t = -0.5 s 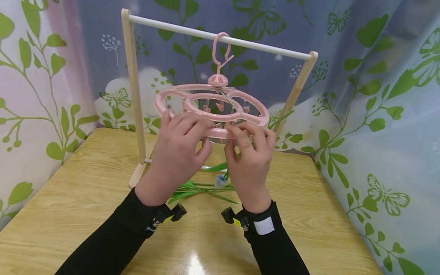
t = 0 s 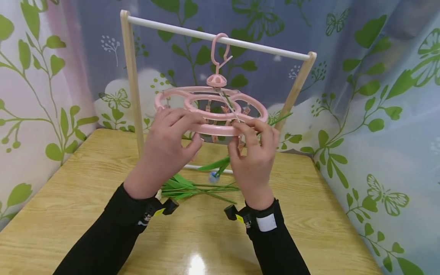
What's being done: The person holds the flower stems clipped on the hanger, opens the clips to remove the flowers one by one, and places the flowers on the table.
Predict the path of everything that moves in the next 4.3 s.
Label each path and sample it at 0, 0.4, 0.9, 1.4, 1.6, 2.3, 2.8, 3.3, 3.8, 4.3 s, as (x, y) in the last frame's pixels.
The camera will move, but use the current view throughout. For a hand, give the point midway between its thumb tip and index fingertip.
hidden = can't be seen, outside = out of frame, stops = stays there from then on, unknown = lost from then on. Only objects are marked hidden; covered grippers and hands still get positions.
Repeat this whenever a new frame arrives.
pink round clip hanger: (211, 108) (207, 106) (210, 107) (211, 106) (212, 106) (205, 105) stops
blue artificial tulip: (223, 166) (223, 166) (223, 166) (223, 166) (223, 166) (196, 159) (199, 162) (196, 164) (199, 164) (201, 163)
left hand: (201, 128) (211, 133) (202, 128) (207, 131) (205, 129) (202, 166) (203, 161) (200, 166) (206, 167) (207, 166)
right hand: (235, 129) (226, 133) (234, 130) (223, 134) (228, 132) (226, 133) (221, 141) (220, 150) (216, 153) (222, 152)

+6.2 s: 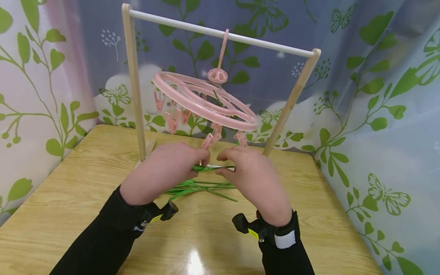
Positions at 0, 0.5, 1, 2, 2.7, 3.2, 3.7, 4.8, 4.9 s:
blue artificial tulip: (201, 168) (201, 167) (200, 167) (201, 170) (199, 173) (199, 174) (199, 175) stops
left hand: (202, 170) (203, 170) (201, 168) (199, 171) (196, 172) (196, 174) stops
right hand: (218, 166) (219, 171) (220, 170) (217, 173) (214, 176) stops

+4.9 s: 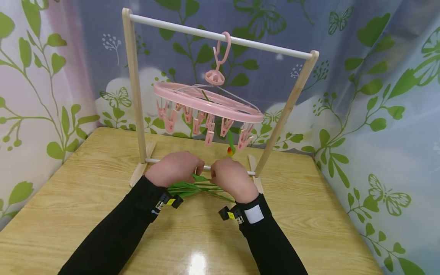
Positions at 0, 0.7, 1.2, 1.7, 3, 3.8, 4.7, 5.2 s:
blue artificial tulip: (200, 179) (199, 179) (199, 181) (199, 180) (200, 185) (198, 186) stops
right hand: (214, 180) (213, 181) (213, 182) (211, 182) (209, 186) stops

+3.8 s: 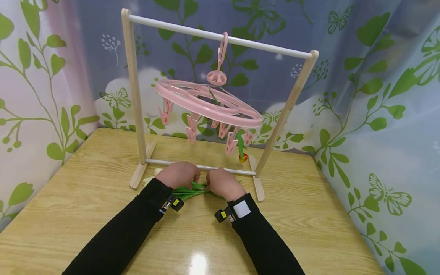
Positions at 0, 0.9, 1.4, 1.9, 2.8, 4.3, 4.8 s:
left hand: (194, 184) (193, 178) (194, 176) (198, 178) (194, 117) (209, 127) (213, 126)
right hand: (208, 187) (209, 186) (208, 187) (204, 181) (210, 158) (227, 130) (228, 131)

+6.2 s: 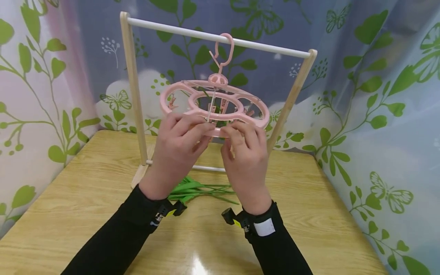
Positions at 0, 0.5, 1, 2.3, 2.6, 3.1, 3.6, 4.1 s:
left hand: (213, 130) (207, 127) (212, 129) (212, 130) (203, 125) (215, 132) (208, 127) (215, 132)
right hand: (227, 131) (236, 128) (230, 131) (230, 128) (236, 127) (225, 132) (232, 129) (226, 131)

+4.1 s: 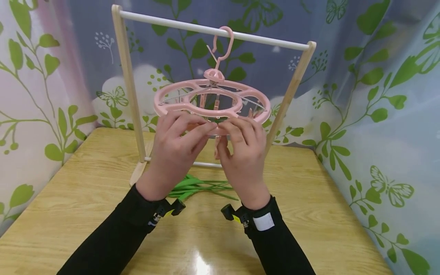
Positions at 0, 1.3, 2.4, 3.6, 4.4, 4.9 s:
left hand: (213, 129) (201, 124) (203, 124) (213, 131) (213, 131) (197, 120)
right hand: (224, 128) (233, 125) (230, 127) (228, 129) (226, 130) (233, 126)

